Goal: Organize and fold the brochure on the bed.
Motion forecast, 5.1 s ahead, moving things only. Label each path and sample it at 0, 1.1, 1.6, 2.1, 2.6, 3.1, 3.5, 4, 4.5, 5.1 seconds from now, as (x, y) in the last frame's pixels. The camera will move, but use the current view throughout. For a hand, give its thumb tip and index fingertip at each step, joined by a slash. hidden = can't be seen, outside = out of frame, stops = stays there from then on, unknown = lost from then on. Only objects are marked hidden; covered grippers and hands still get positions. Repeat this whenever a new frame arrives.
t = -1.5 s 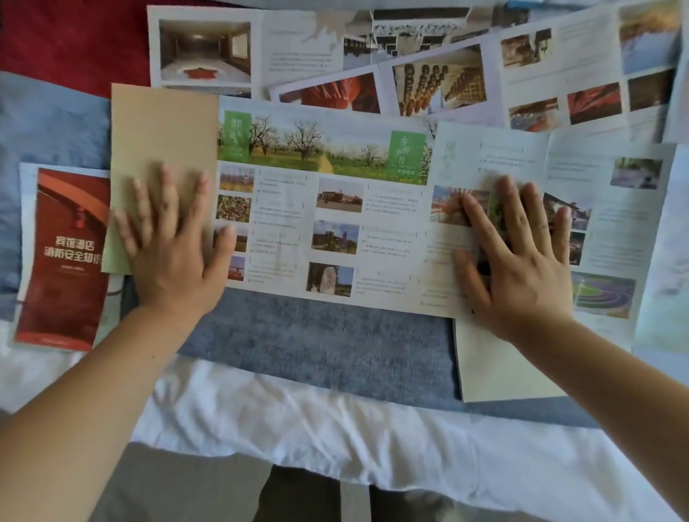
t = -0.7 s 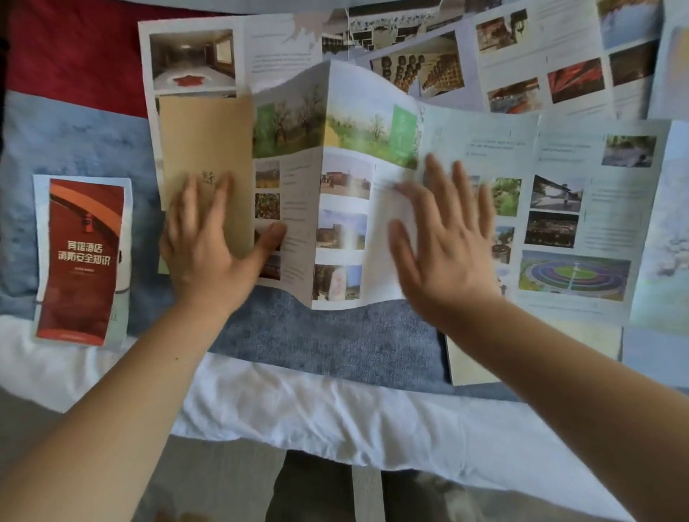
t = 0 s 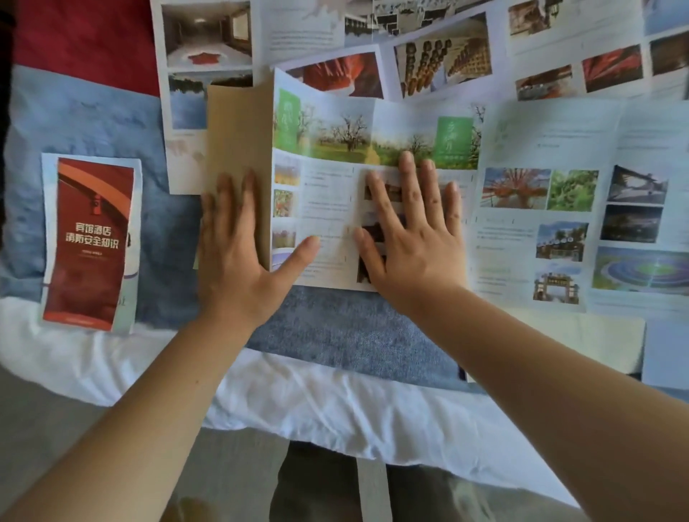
green brochure with blossom cover: (474, 199) (563, 213) (445, 209) (395, 206) (453, 204) (505, 221) (474, 214) (274, 173) (247, 208) (205, 213)
left hand: (311, 234)/(243, 173) (473, 226)/(445, 161) (344, 237)/(302, 179) (306, 226)/(253, 173) (396, 233)/(364, 159) (484, 253)/(453, 189) (476, 245)/(449, 192) (247, 207)/(240, 168) (263, 240)/(232, 198) (201, 247)/(230, 226)
right hand: (363, 226)/(383, 168) (517, 239)/(550, 183) (467, 239)/(482, 181) (382, 248)/(395, 185) (483, 230)/(517, 166) (517, 249)/(543, 195) (469, 242)/(483, 188) (298, 213)/(294, 155) (287, 236)/(278, 187) (259, 239)/(245, 192)

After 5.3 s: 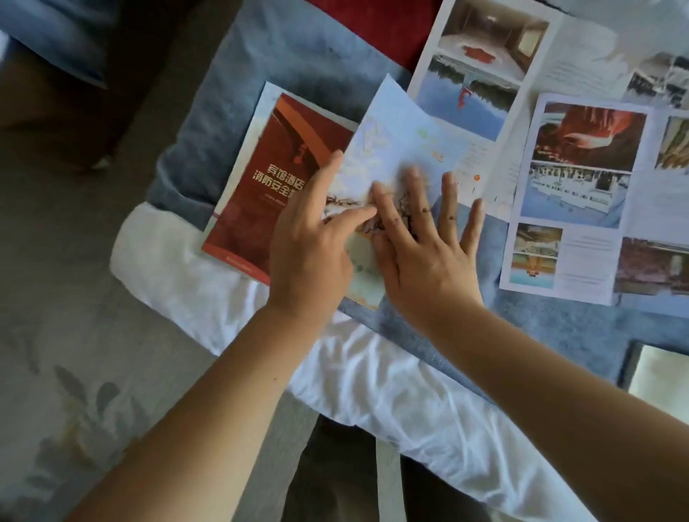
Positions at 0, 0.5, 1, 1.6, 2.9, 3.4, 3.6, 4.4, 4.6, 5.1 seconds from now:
green brochure with blossom cover: (382, 192) (288, 181) (291, 182) (290, 177) (253, 187) stops
lilac brochure with wine jar cover: (614, 205) (614, 205) (614, 205) (614, 205) outside (655, 184) (611, 160) (512, 155) (486, 195) (514, 236)
left hand: (329, 233)/(367, 207) (236, 228)/(261, 199) (303, 239)/(259, 189) (305, 236)/(260, 185) (653, 238)/(673, 170) (604, 251)/(587, 195) (605, 300)/(570, 256) (514, 174)/(514, 121) (532, 171)/(534, 106) (543, 257)/(544, 202)
right hand: (379, 232)/(383, 182) (287, 225)/(286, 174) (299, 179)/(302, 135) (305, 184)/(294, 128) (673, 307)/(687, 265) (660, 213)/(678, 174) (619, 184)/(630, 143) (569, 263)/(550, 213) (570, 293)/(539, 261) (583, 286)/(595, 238)

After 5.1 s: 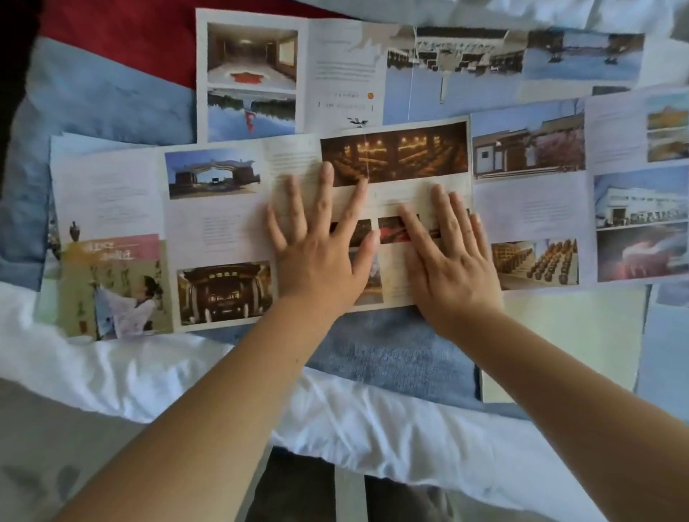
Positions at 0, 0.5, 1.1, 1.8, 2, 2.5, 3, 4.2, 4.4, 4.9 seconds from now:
lilac brochure with wine jar cover: (371, 215) (365, 220) (306, 219) (331, 218) (361, 209) (458, 201) (499, 211) (484, 232) (484, 235) (395, 237)
left hand: (372, 231)/(358, 180) (170, 261)/(132, 218) (169, 256)/(131, 210) (200, 259)/(144, 200) (228, 256)/(168, 193) (329, 247)/(282, 170) (298, 237)/(205, 197) (352, 259)/(335, 211) (346, 263)/(329, 213) (246, 268)/(204, 214)
right hand: (414, 247)/(411, 201) (416, 247)/(417, 199) (245, 275)/(245, 220) (236, 236)/(251, 175) (234, 236)/(245, 172) (442, 227)/(459, 168) (443, 234)/(465, 176) (377, 243)/(404, 193) (401, 246)/(414, 197) (389, 245)/(408, 192)

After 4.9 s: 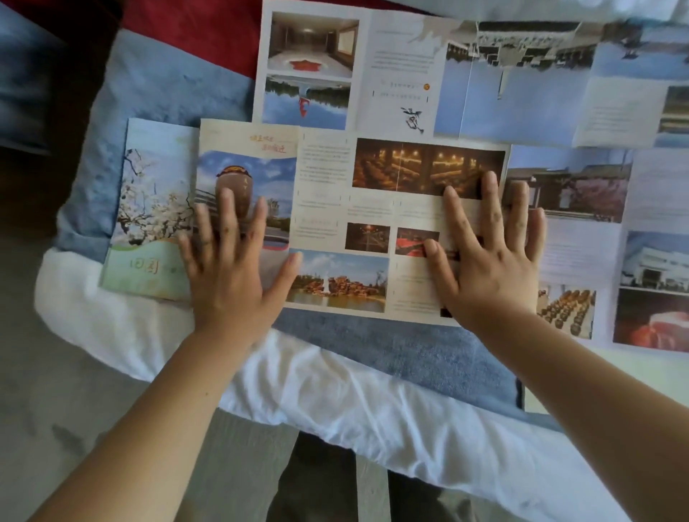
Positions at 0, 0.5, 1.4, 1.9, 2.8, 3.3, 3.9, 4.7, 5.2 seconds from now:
lilac brochure with wine jar cover: (447, 231) (452, 233) (538, 240) (542, 246) (361, 237) (390, 242) (450, 238) (473, 245) (419, 236)
left hand: (292, 254)/(256, 199) (304, 228)/(252, 181) (472, 280)/(445, 195) (496, 273)/(464, 215) (314, 264)/(277, 209) (371, 276)/(312, 197) (495, 280)/(463, 205) (487, 279)/(474, 230) (377, 235)/(399, 202)
right hand: (436, 241)/(460, 188) (428, 237)/(448, 187) (547, 264)/(571, 214) (585, 280)/(628, 230) (410, 280)/(434, 221) (409, 278)/(430, 221) (527, 273)/(530, 228) (507, 280)/(533, 237) (434, 272)/(441, 223)

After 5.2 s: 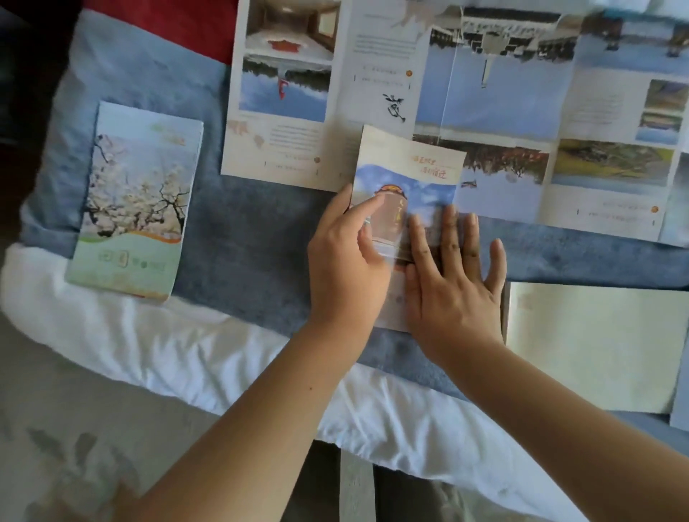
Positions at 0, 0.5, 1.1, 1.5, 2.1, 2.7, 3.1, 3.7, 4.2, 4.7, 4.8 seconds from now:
lilac brochure with wine jar cover: (401, 229) (186, 198) (138, 194) (141, 202) (171, 201) (156, 201) (134, 200) stops
white brochure with monument photos: (517, 118) (517, 118) (517, 118) (517, 118) (517, 118) (517, 118) (517, 118) (469, 130) (464, 141) (443, 145) (449, 139)
left hand: (357, 228)/(379, 194) (117, 187)/(133, 147) (97, 208)/(103, 174) (161, 258)/(114, 200) (182, 241)/(148, 203) (182, 251)/(133, 209) (279, 225)/(250, 160) (482, 138)/(481, 79) (448, 117)/(442, 60) (480, 235)/(448, 189) (499, 254)/(468, 211)
right hand: (415, 265)/(422, 216) (200, 245)/(197, 194) (150, 239)/(146, 189) (164, 239)/(143, 163) (196, 223)/(166, 172) (182, 222)/(138, 167) (371, 186)/(343, 163) (519, 217)/(533, 168) (528, 198)/(551, 153) (468, 104)/(505, 71) (450, 99)/(486, 66)

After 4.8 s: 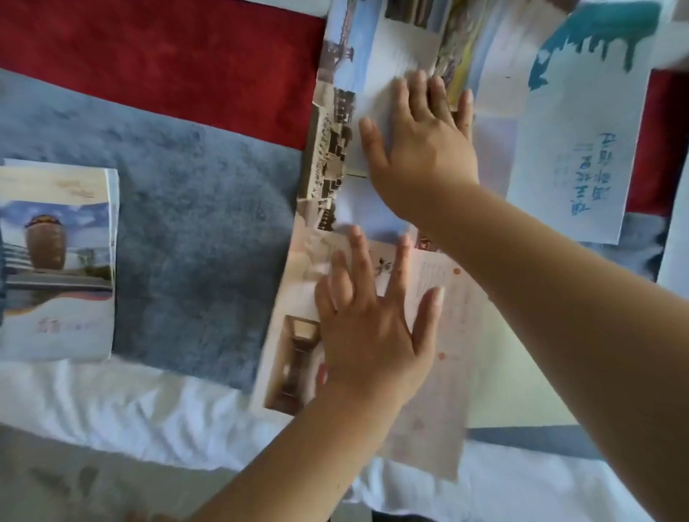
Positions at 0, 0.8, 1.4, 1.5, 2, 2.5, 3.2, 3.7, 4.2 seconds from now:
white brochure with monument photos: (404, 140) (360, 168) (367, 198) (376, 210) (419, 212) (436, 216) (463, 216) (434, 216) (435, 215)
right hand: (368, 118)/(407, 75) (307, 224)/(321, 166) (363, 279)/(354, 221) (378, 294)/(364, 234) (407, 252)/(413, 210) (393, 254)/(407, 198) (252, 267)/(265, 208) (229, 259)/(239, 201) (225, 262)/(230, 204)

